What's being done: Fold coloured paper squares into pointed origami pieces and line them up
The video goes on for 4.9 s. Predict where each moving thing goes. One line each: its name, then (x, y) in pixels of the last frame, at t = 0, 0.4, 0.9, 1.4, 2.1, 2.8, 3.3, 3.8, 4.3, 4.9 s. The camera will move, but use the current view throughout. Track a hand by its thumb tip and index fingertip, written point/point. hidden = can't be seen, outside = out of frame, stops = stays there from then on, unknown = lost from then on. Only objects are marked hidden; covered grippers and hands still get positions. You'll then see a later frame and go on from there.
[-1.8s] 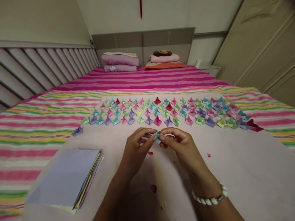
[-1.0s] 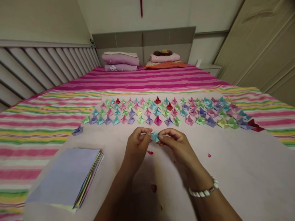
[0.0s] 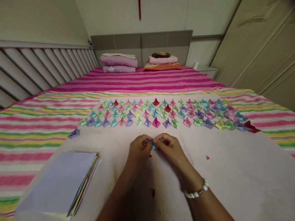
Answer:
light blue origami piece: (153, 144) (153, 145) (152, 147) (153, 148) (153, 148) (154, 144) (150, 134) (80, 127) (81, 131) (82, 134)
left hand: (152, 143)/(153, 142) (151, 143)/(152, 141) (148, 145)/(151, 140) (145, 146)/(152, 143) (149, 148)/(152, 146) (148, 145)/(152, 145) (147, 133)/(148, 134) (83, 123)/(80, 122) unknown
right hand: (154, 139)/(154, 142) (156, 142)/(154, 143) (158, 146)/(153, 144) (159, 148)/(154, 146) (158, 148)/(154, 147) (159, 146)/(154, 142) (157, 141)/(153, 136) (157, 140)/(154, 138) (157, 141)/(154, 139) (155, 142)/(153, 140)

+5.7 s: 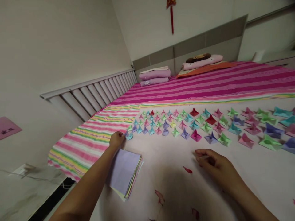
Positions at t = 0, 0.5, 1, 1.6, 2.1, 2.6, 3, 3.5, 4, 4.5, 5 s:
stack of coloured paper squares: (125, 173) (125, 173) (125, 173) (125, 173) (123, 173) (128, 173) (127, 178) (115, 181) (112, 184) (113, 181) (112, 177)
right hand: (197, 157)/(195, 154) (197, 156)/(195, 153) (198, 156)/(195, 154) (197, 157)/(194, 152) (193, 158)/(191, 154) (193, 157)/(191, 153) (193, 157)/(191, 153) (187, 156)/(187, 153) (169, 196)/(169, 193) (139, 201)/(133, 196) (123, 178)/(127, 172)

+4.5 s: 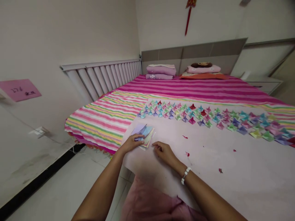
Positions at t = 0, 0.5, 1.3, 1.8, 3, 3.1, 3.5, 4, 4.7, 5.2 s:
stack of coloured paper squares: (143, 134) (142, 133) (143, 133) (136, 132) (145, 135) stops
pink paper square: hidden hidden (148, 135) hidden (197, 167) (199, 174) (216, 191) (220, 200) (205, 179) (200, 175)
left hand: (144, 142)/(145, 136) (144, 142)/(144, 136) (140, 139)/(142, 128) (132, 132)/(123, 121) (185, 167)/(186, 155) (190, 173)/(192, 162) (190, 180)/(197, 175) (196, 193)/(202, 187) (198, 173)/(177, 146) (209, 176)/(206, 168)
right hand: (156, 149)/(151, 147) (143, 139)/(144, 137) (144, 137)/(145, 136) unknown

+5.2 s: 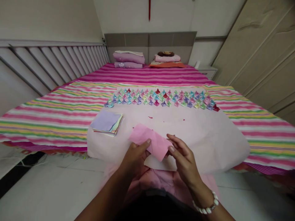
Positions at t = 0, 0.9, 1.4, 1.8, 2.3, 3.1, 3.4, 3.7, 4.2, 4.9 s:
pink paper square: (151, 141) (150, 141) (156, 146) (159, 148) (161, 151) (161, 156) (158, 147) (160, 147) (161, 158) (161, 155)
left hand: (155, 139)/(156, 135) (158, 148)/(162, 144) (161, 150)/(159, 146) (156, 148)/(148, 148) (156, 150)/(155, 144) (159, 151)/(159, 149) (155, 145)/(154, 143) (157, 149)/(156, 150) (158, 156)/(158, 157) (158, 155)/(158, 157)
right hand: (168, 147)/(167, 137) (164, 146)/(165, 151) (160, 149)/(161, 148) (161, 146)/(160, 142) (165, 146)/(166, 146) (163, 139)/(166, 141) (158, 149)/(157, 146) (158, 148)/(160, 150) (162, 142)/(161, 148) (159, 148)/(158, 146)

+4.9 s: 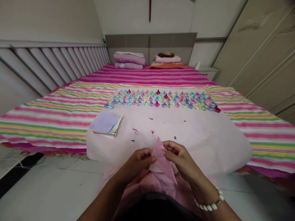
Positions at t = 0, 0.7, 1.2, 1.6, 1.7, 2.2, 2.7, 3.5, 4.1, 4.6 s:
pink paper square: (162, 158) (159, 153) (156, 155) (155, 155) (155, 155) (154, 154) (154, 155) (154, 152) (157, 142) (156, 145)
left hand: (159, 158)/(158, 160) (159, 149)/(158, 142) (154, 153)/(151, 139) (155, 148)/(152, 154) (154, 150)/(149, 156) (153, 149)/(150, 149) (151, 150)/(149, 149) (155, 147)/(156, 150) (149, 138)/(159, 146) (159, 152)/(153, 138)
right hand: (160, 151)/(158, 148) (158, 149)/(157, 151) (160, 149)/(156, 149) (161, 147)/(156, 149) (161, 147)/(157, 150) (161, 149)/(155, 149) (160, 149)/(155, 150) (157, 145)/(156, 146) (158, 147)/(161, 148) (156, 152)/(157, 152)

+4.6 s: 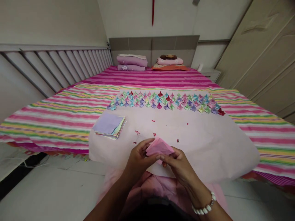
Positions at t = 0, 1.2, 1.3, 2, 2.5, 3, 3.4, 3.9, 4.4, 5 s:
pink paper square: (159, 148) (158, 153) (158, 153) (158, 151) (159, 149) (160, 148) (159, 148) (158, 153) (165, 162) (158, 153)
left hand: (161, 155)/(156, 141) (158, 164)/(157, 147) (158, 163)/(155, 146) (155, 154)/(156, 150) (151, 156)/(158, 151) (155, 149)/(148, 135) (158, 151)/(154, 141) (157, 151)/(162, 151) (163, 159)/(161, 159) (160, 155)/(157, 153)
right hand: (159, 156)/(160, 155) (156, 160)/(159, 160) (156, 161)/(159, 160) (159, 152)/(158, 155) (167, 152)/(163, 155) (158, 153)/(161, 153) (157, 152)/(159, 152) (168, 160)/(161, 144) (159, 161)/(159, 158) (158, 158)/(159, 156)

